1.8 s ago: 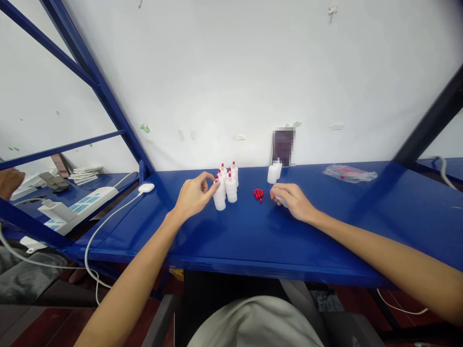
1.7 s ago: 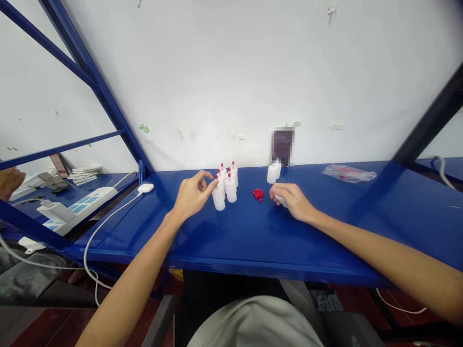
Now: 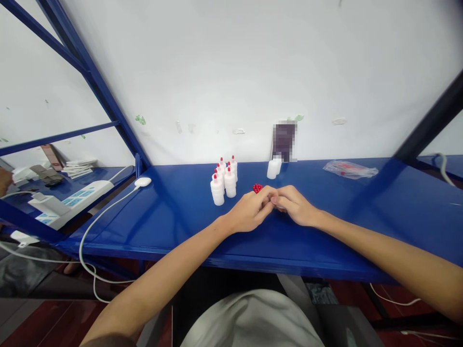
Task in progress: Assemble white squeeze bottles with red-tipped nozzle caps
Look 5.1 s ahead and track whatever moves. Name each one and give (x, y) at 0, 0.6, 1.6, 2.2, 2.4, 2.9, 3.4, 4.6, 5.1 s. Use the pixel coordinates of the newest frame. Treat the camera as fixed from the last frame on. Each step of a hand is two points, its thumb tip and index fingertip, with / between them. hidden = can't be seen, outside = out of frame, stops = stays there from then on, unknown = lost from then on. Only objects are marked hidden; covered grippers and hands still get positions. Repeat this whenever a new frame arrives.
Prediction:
stack of white nozzle caps: (281, 204) hidden (282, 191) (290, 201) (286, 201) (283, 203) (281, 203) (283, 205) (280, 199)
left hand: (275, 203)/(278, 203) (233, 203)/(233, 197) (271, 208)/(269, 207) (272, 190)/(271, 203) (270, 188)/(271, 194) (278, 193)/(281, 193) (277, 192)/(282, 193) (277, 202)/(280, 200) (255, 187)/(255, 188)
right hand: (270, 197)/(281, 209) (268, 192)/(264, 191) (270, 197)/(270, 199) (270, 194)/(271, 193) (269, 184)/(271, 194) (272, 189)/(263, 193) (271, 188)/(262, 191) (269, 196)/(265, 191) (268, 187)/(266, 192)

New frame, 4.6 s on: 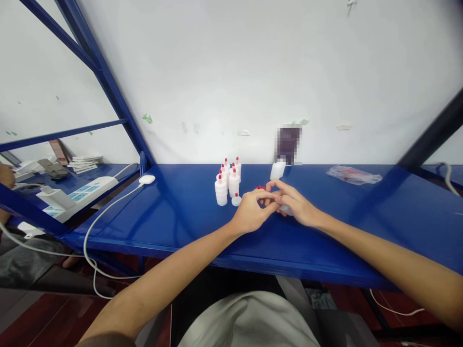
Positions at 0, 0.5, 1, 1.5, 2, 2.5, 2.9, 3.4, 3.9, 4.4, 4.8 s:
white nozzle cap with red tip: hidden (261, 194) (238, 196) stops
white nozzle cap with red tip: hidden hidden hidden hidden hidden hidden hidden hidden (261, 188) (236, 189) (236, 190)
stack of white nozzle caps: (286, 207) (282, 201) (287, 200) (280, 197) (284, 195) (285, 196) (281, 199) (286, 198) (290, 197) (292, 191) (292, 179)
left hand: (280, 204)/(282, 202) (259, 189)/(258, 190) (236, 194)/(238, 190) (251, 203)/(254, 196) (258, 197)/(259, 194) (258, 197)/(259, 194) (263, 197)/(262, 193) (275, 205)/(278, 199) (257, 187)/(256, 185) (234, 189)/(235, 185) (234, 188)/(234, 184)
right hand: (273, 197)/(268, 193) (271, 189)/(269, 194) (281, 190)/(275, 194) (271, 198)/(272, 202) (279, 184)/(281, 198) (283, 188)/(278, 196) (279, 194)/(275, 202) (276, 200)/(275, 209) (280, 185)/(276, 191) (285, 186)/(284, 190) (287, 179)/(290, 172)

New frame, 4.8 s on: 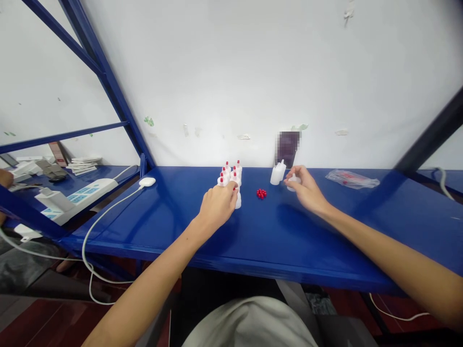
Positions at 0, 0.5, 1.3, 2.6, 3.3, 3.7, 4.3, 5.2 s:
white nozzle cap with red tip: hidden hidden hidden hidden (279, 197) (235, 188) stops
stack of white nozzle caps: (276, 175) (276, 175) (282, 183) (287, 208) (282, 204) (289, 194) (286, 202) (284, 202)
left hand: (235, 192)/(235, 187) (267, 205)/(266, 200) (262, 205)/(263, 204) (280, 205)/(284, 200) (274, 197)/(277, 194) (234, 184)/(231, 183) (236, 185)/(232, 185) (273, 196)/(271, 195)
right hand: (288, 183)/(291, 176) (280, 156)/(277, 154) (282, 173)/(280, 171) (273, 196)/(277, 215) (275, 192)/(279, 211) (268, 197)/(282, 199) (279, 187)/(280, 201) (274, 189)/(273, 198)

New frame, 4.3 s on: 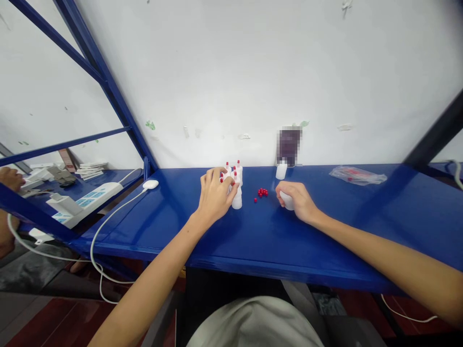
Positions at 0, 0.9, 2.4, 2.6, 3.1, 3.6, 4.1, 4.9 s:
white nozzle cap with red tip: hidden hidden hidden hidden (242, 186) (233, 182) (233, 182) (233, 187)
stack of white nozzle caps: (287, 200) (284, 201) (288, 212) (289, 211) (287, 203) (285, 204) (285, 204) (284, 196)
left hand: (236, 185)/(232, 185) (274, 195)/(272, 194) (286, 206)/(287, 203) (286, 205)/(291, 203) (245, 182)/(245, 181) (236, 181)/(237, 180) (234, 180)/(235, 176) (262, 199)/(261, 197)
right hand: (279, 186)/(281, 200) (275, 188)/(274, 198) (277, 200)/(268, 214) (279, 198)/(269, 215) (276, 190)/(282, 204) (275, 191)/(281, 205) (274, 191)/(281, 205) (277, 183)/(280, 196)

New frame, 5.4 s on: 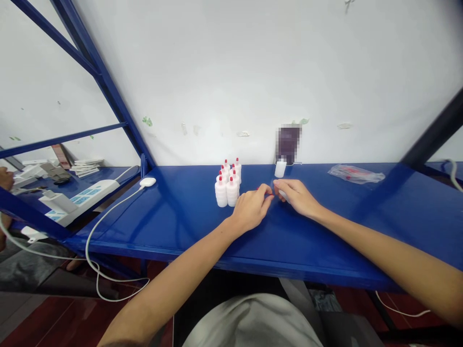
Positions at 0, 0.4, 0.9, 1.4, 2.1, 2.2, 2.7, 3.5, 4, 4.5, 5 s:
stack of white nozzle caps: (283, 195) hidden hidden hidden hidden hidden (272, 220) hidden hidden hidden hidden
left hand: (271, 197)/(270, 194) (276, 200)/(278, 195) (279, 204)/(283, 202) (224, 213)/(222, 215) (252, 214)/(250, 224) (251, 218)/(249, 228) (247, 219)/(251, 211) (252, 227)/(255, 225) (221, 199)/(220, 198) (222, 205)/(223, 203) (223, 204)/(224, 199)
right hand: (274, 181)/(278, 196) (273, 192)/(281, 208) (272, 198)/(278, 212) (266, 193)/(268, 191) (265, 190)/(266, 191) (265, 193)/(264, 193) (248, 213)/(250, 216) (248, 221)/(251, 226) (260, 195)/(269, 193) (272, 189)/(265, 187) (266, 192)/(266, 192)

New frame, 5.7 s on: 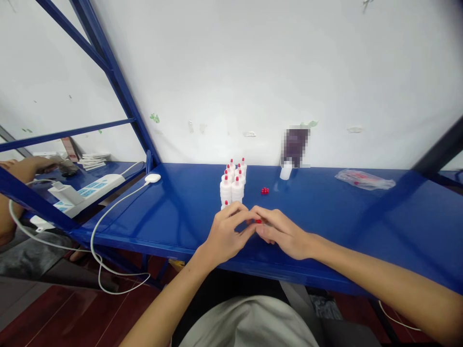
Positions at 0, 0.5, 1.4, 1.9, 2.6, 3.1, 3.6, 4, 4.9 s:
stack of white nozzle caps: (286, 171) (286, 171) (286, 171) (286, 171) (286, 168) (298, 186) (298, 196) (297, 198) (279, 211)
left hand: (258, 223)/(260, 219) (263, 229)/(264, 226) (224, 194)/(224, 193) (227, 200)/(226, 192) (266, 225)/(270, 219) (267, 196)/(270, 189) (269, 201)/(270, 203) (264, 201)/(267, 192) (267, 216)/(270, 210)
right hand: (255, 228)/(255, 230) (258, 227)/(252, 228) (277, 189)/(276, 190) (283, 181)/(279, 180) (286, 155)/(283, 152) (297, 175)/(294, 175) (295, 185)/(293, 189) (293, 187)/(291, 191) (272, 215)/(271, 216)

